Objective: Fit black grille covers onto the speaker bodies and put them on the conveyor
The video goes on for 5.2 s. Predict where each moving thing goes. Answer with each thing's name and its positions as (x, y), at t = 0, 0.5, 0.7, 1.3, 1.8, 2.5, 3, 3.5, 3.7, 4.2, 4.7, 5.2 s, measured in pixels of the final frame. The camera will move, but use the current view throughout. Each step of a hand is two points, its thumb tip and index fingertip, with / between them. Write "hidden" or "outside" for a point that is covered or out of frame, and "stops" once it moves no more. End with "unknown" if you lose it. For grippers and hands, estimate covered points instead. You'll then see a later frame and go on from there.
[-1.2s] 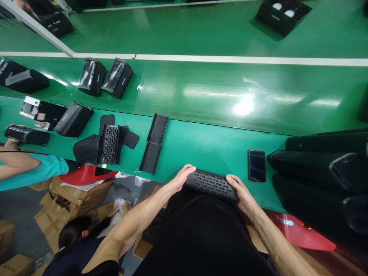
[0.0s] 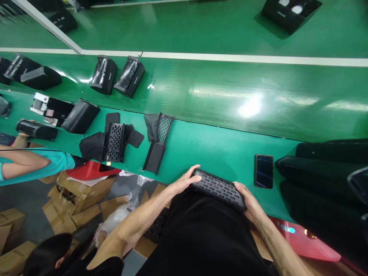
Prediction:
black speaker with perforated grille: (219, 189) (230, 190) (224, 176) (257, 93) (278, 93) stops
curved black grille cover: (164, 128) (164, 128) (164, 128) (165, 131) (199, 141) (217, 149) (217, 149) (218, 150) (217, 155) (219, 175) (221, 184) (223, 183)
black fabric grille liner: (152, 126) (152, 126) (152, 126) (145, 129) (174, 146) (211, 175) (225, 158) (220, 148) (221, 152) (224, 177) (230, 187) (233, 184)
left hand: (200, 179)/(200, 166) (197, 178)/(207, 157) (197, 159)/(201, 143) (156, 139)/(154, 138) (188, 147)/(188, 150) (211, 164)/(209, 167) (215, 151)/(213, 152) (210, 138)/(213, 131) (209, 138)/(209, 138) (207, 161)/(199, 159) (209, 172)/(201, 171) (206, 172)/(201, 171)
right hand: (234, 182)/(234, 186) (248, 184)/(242, 191) (244, 175)/(236, 174) (238, 106)/(266, 97) (199, 149)/(203, 144) (219, 178)/(212, 159) (226, 162)/(227, 169) (229, 158)/(231, 159) (234, 154)/(234, 160) (238, 174)/(237, 170) (245, 181)/(241, 179) (247, 176)/(241, 175)

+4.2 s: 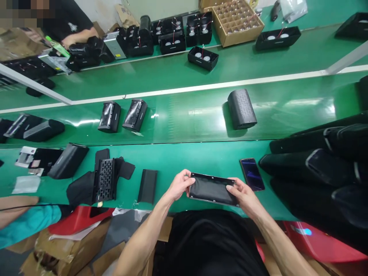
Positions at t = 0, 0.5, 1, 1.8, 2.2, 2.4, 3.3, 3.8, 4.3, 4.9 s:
curved black grille cover: (213, 189) (217, 199) (218, 198) (220, 203) (221, 201) (221, 198) (218, 195) stops
black fabric grille liner: (213, 190) (221, 199) (222, 194) (223, 203) (224, 200) (224, 196) (219, 192) stops
left hand: (197, 178)/(190, 178) (200, 188)/(194, 190) (198, 190)/(195, 189) (199, 202)/(199, 187) (200, 201)/(199, 185) (200, 198)/(199, 183) (199, 191)/(198, 182) (199, 193)/(199, 182) (201, 195)/(200, 181) (200, 197)/(200, 181)
right hand: (227, 184)/(227, 181) (234, 190)/(233, 189) (234, 184)/(231, 184) (242, 195)/(238, 192) (240, 192)/(236, 190) (240, 190)/(238, 190) (236, 186)/(235, 189) (234, 186)/(234, 189) (235, 185)/(236, 190) (237, 185)/(237, 188)

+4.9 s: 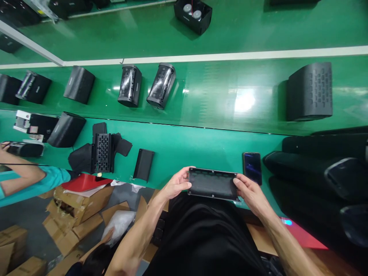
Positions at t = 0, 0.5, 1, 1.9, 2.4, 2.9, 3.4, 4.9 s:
curved black grille cover: (213, 184) (212, 183) (207, 177) (156, 152) (154, 162) (178, 162) (186, 175) (196, 177)
black fabric grille liner: (213, 185) (212, 184) (207, 178) (156, 152) (154, 162) (178, 162) (186, 175) (196, 177)
black speaker body: (161, 85) (161, 85) (161, 85) (161, 85) (153, 90) (240, 144) (215, 173) (214, 166)
left hand: (192, 185)/(194, 168) (190, 184)/(194, 167) (181, 173)/(189, 162) (138, 160)/(160, 150) (136, 164)/(161, 153) (162, 166)/(180, 160) (174, 178)/(188, 167) (185, 187)/(200, 168)

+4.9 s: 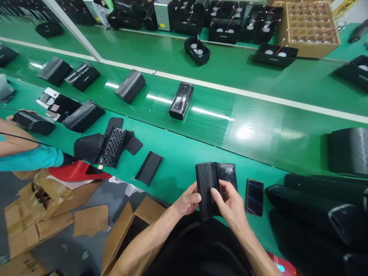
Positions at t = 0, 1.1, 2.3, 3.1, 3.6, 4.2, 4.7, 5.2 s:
curved black grille cover: (208, 190) (188, 185) (202, 189) (194, 187) (194, 187) (194, 187) (202, 189) (203, 192)
black fabric grille liner: (208, 190) (188, 185) (202, 189) (194, 187) (194, 187) (194, 187) (203, 189) hidden
black speaker body: (227, 184) (210, 189) (223, 186) (215, 182) (215, 182) (218, 188) (239, 194) (224, 193)
left hand: (200, 197)/(212, 183) (172, 175)/(203, 180) (189, 189)/(209, 181) (178, 185)/(203, 185) (176, 183)/(204, 183) (177, 183)/(204, 181) (193, 187)/(208, 179) (205, 189)/(216, 178)
right hand: (215, 188)/(216, 183) (205, 184)/(216, 173) (213, 182)/(233, 173) (197, 201)/(191, 189) (204, 197)/(199, 181) (212, 191)/(230, 177) (250, 194)/(246, 181) (225, 194)/(239, 170)

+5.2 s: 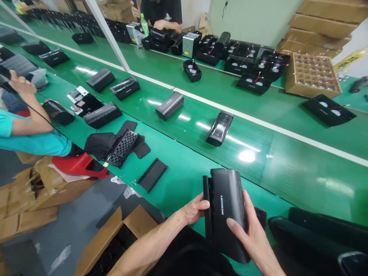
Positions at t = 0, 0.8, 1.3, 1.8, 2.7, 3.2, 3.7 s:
curved black grille cover: (207, 209) (210, 205) (212, 204) (215, 230) (211, 247) (215, 254) (212, 237)
black speaker body: (229, 213) (226, 204) (223, 196) (224, 217) (219, 231) (221, 239) (212, 239)
left hand: (210, 205)/(220, 196) (213, 198)/(222, 196) (214, 193)/(212, 186) (206, 201)/(206, 177) (208, 231)/(206, 197) (201, 227)/(200, 202) unknown
right hand: (230, 213)/(245, 191) (226, 207)/(237, 186) (223, 216)/(243, 206) (245, 240)/(245, 220) (229, 255)/(234, 216) (242, 254)/(241, 237) (233, 234)/(232, 232)

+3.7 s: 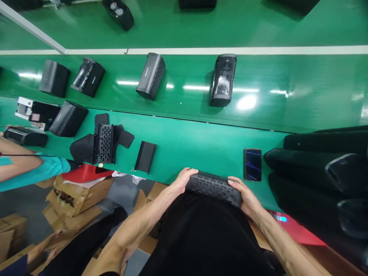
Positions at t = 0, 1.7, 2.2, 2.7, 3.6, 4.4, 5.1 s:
curved black grille cover: (213, 188) hidden (324, 72) stops
black speaker body: (213, 189) hidden (311, 77) stops
black speaker body: (223, 80) (223, 80) (223, 80) (216, 122) (213, 143) stops
curved black grille cover: (145, 156) (145, 156) (149, 160) (166, 159) (209, 173) (208, 182) (207, 182)

